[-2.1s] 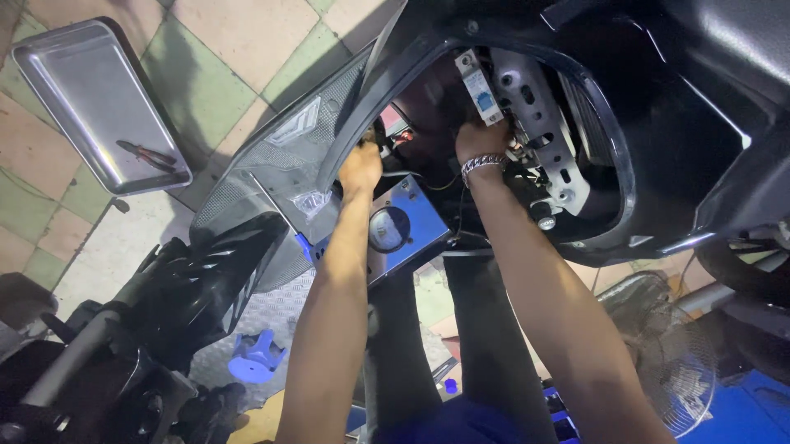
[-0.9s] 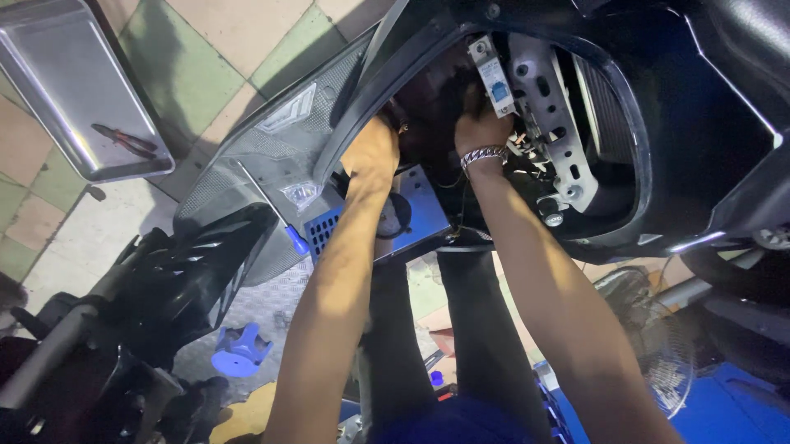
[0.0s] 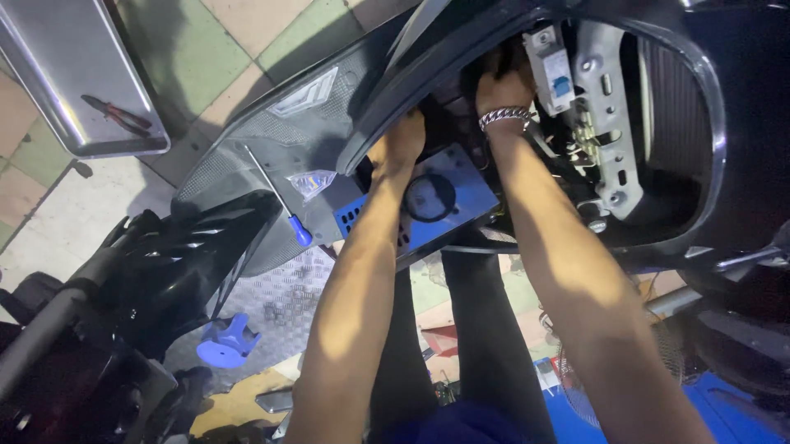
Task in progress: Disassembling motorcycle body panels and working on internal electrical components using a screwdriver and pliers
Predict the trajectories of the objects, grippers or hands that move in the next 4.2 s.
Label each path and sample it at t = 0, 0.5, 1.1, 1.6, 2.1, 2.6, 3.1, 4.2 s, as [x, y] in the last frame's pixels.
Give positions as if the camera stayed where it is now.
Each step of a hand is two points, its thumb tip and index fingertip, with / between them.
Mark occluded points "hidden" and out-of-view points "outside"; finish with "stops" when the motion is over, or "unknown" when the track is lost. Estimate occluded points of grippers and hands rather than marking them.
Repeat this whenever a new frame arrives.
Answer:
metal battery tester with round gauge and leads: [422, 203] [424, 201] [422, 204] [426, 205] [430, 208] [416, 211] [416, 206] [387, 233]
left hand: [408, 104]/[405, 103] [404, 98]/[405, 98] [403, 94]/[406, 111] [405, 115]/[399, 117] [402, 124]/[387, 111] [403, 107]/[400, 104] [404, 98]/[401, 91] [422, 134]/[414, 135]
right hand: [494, 53]/[505, 53] [486, 53]/[494, 52] [481, 58]/[492, 54] [482, 59]/[496, 56] [480, 61]/[497, 60] [471, 54]/[491, 56] [470, 60]/[498, 58] [507, 137]/[524, 135]

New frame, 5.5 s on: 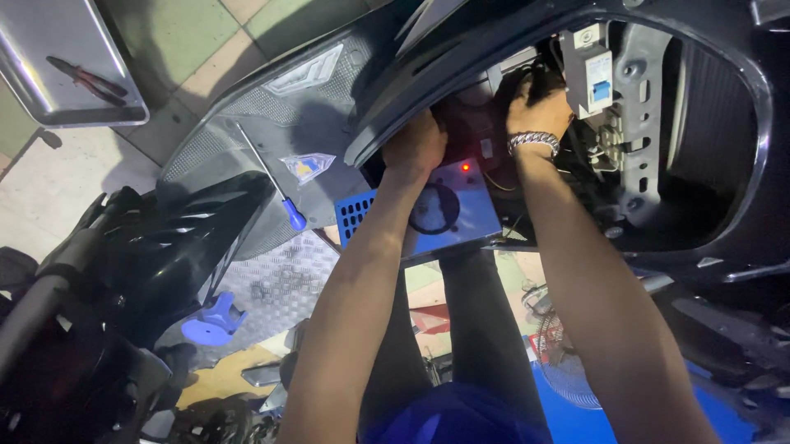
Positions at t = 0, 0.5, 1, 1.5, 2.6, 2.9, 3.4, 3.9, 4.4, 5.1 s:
metal battery tester with round gauge and leads: [420, 212] [420, 214] [404, 220] [389, 242] [383, 243] [392, 241] [399, 242] [430, 244] [441, 245] [438, 244]
left hand: [445, 128]/[428, 111] [441, 120]/[429, 119] [430, 142]/[421, 143] [440, 175]/[429, 176] [458, 165]/[448, 180] [458, 182]/[447, 188] [480, 180]/[472, 187] [485, 176]/[482, 175] [479, 167]/[479, 169] [477, 162]/[473, 160]
right hand: [530, 82]/[541, 84] [525, 86]/[531, 93] [514, 103]/[525, 111] [516, 190]/[525, 189] [504, 195]/[508, 198] [522, 193]/[529, 191] [532, 191]/[541, 194] [534, 182]/[543, 188] [551, 183]/[558, 188] [537, 172]/[556, 179]

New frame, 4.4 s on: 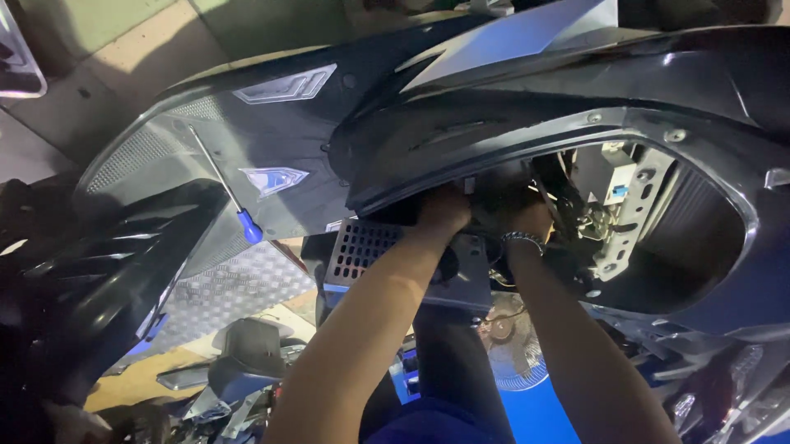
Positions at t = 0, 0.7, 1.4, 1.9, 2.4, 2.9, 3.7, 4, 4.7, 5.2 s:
metal battery tester with round gauge and leads: [417, 265] [417, 266] [396, 267] [392, 267] [397, 268] [398, 265] [395, 291] [381, 276] [489, 350] [501, 340]
left hand: [465, 200]/[460, 197] [467, 199]/[459, 191] [458, 209]/[453, 202] [458, 210]/[450, 201] [463, 207]/[451, 197] [471, 205]/[454, 192] [450, 149]/[447, 156] [413, 166]/[397, 161] [448, 225]/[451, 228] [450, 234]/[435, 233]
right hand: [518, 212]/[523, 216] [508, 201]/[522, 209] [503, 203]/[516, 213] [494, 200]/[513, 209] [498, 195]/[517, 206] [508, 201]/[526, 211] [473, 310]/[474, 230] [481, 295]/[494, 231] [498, 188]/[504, 186] [462, 158]/[462, 160]

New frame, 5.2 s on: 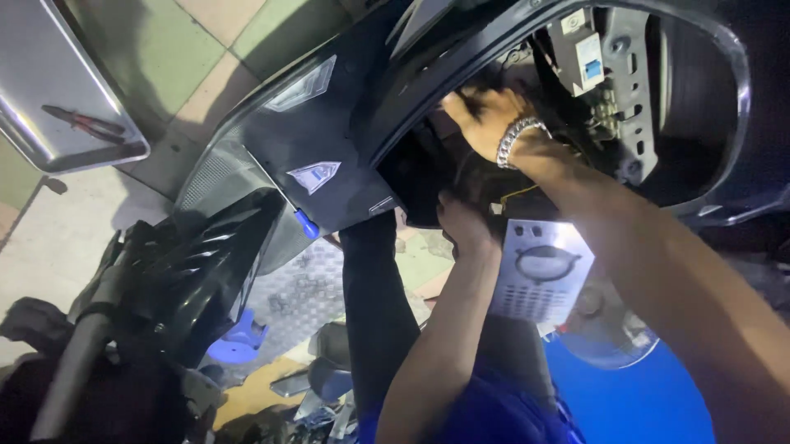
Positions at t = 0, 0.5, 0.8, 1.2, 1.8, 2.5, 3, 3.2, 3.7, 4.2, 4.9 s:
metal battery tester with round gauge and leads: [541, 274] [528, 283] [526, 286] [529, 290] [540, 295] [557, 294] [549, 288] [547, 286] [543, 284] [533, 278] [446, 244]
left hand: [473, 184]/[460, 188] [447, 148]/[437, 150] [449, 176]/[448, 185] [449, 172]/[449, 180] [453, 167]/[458, 176] [460, 167]/[468, 171] [457, 162]/[469, 167] [453, 163]/[465, 167] [460, 163]/[469, 164] [462, 162]/[471, 165] [423, 156]/[421, 151]
right hand: [448, 93]/[459, 102] [514, 137]/[523, 141] [524, 146]/[528, 153] [524, 162]/[533, 147] [544, 158]/[552, 159] [545, 148]/[560, 141] [529, 125]/[541, 128] [557, 145]/[573, 136] [554, 123]/[560, 125] [532, 127]/[541, 134] [503, 110]/[516, 107]

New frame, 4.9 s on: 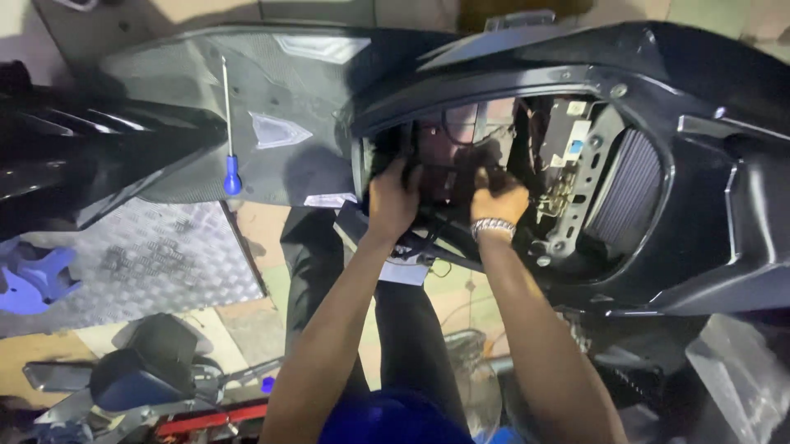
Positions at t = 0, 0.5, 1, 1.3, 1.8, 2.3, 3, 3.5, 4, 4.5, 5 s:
metal battery tester with round gauge and leads: [388, 254] [372, 254] [320, 285] [299, 291] [322, 289] [311, 291] [297, 254] [269, 169] [246, 154] [246, 152] [244, 145]
left hand: [421, 161]/[417, 159] [400, 278]/[404, 264] [267, 326]/[283, 337] [244, 334]/[272, 340] [260, 327]/[284, 335] [266, 337]/[279, 357] [246, 272]/[264, 288] [206, 56]/[229, 70] [206, 135]/[198, 116] [206, 124]/[201, 122] [313, 150]/[310, 139]
right hand: [481, 172]/[489, 177] [446, 268]/[447, 277] [507, 353]/[514, 361] [503, 385]/[511, 389] [429, 349]/[443, 333] [371, 256]/[393, 226] [356, 227]/[374, 212] [358, 223]/[373, 208] [358, 225]/[373, 207] [357, 221]/[373, 203] [360, 211]/[366, 203]

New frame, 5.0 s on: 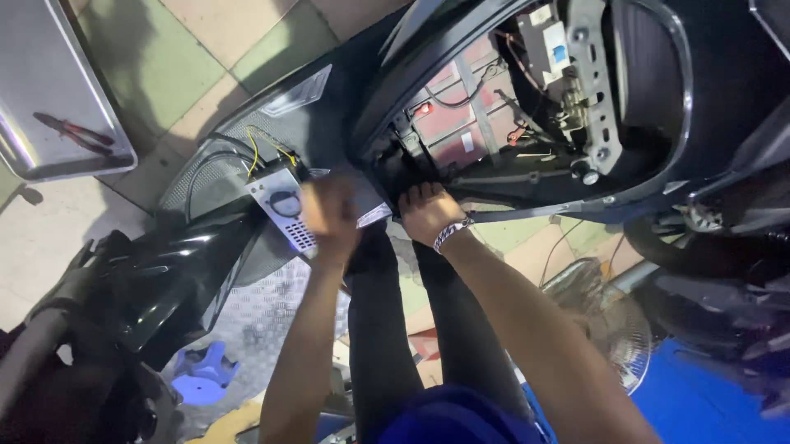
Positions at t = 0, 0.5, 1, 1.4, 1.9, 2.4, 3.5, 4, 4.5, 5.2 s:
black cable with white connector: hidden hidden [412, 170] [434, 161] [486, 125] [427, 187] [409, 181] [408, 193] [418, 175] [427, 155]
left hand: [339, 184]/[333, 177] [402, 142]/[404, 154] [422, 179]/[408, 170] [440, 155]/[431, 156] [486, 127]/[474, 118] [428, 195]/[419, 207] [418, 189]/[409, 183] [432, 201]/[424, 193] [425, 192]/[421, 196] [486, 231]/[483, 217]
right hand: [406, 212]/[408, 201] [404, 212]/[402, 211] [374, 215]/[377, 207] [376, 216]/[376, 210] [389, 221]/[387, 209] [422, 161]/[411, 170] [417, 182]/[400, 173] [416, 204]/[404, 195] [424, 185]/[430, 189] [438, 160]/[438, 156]

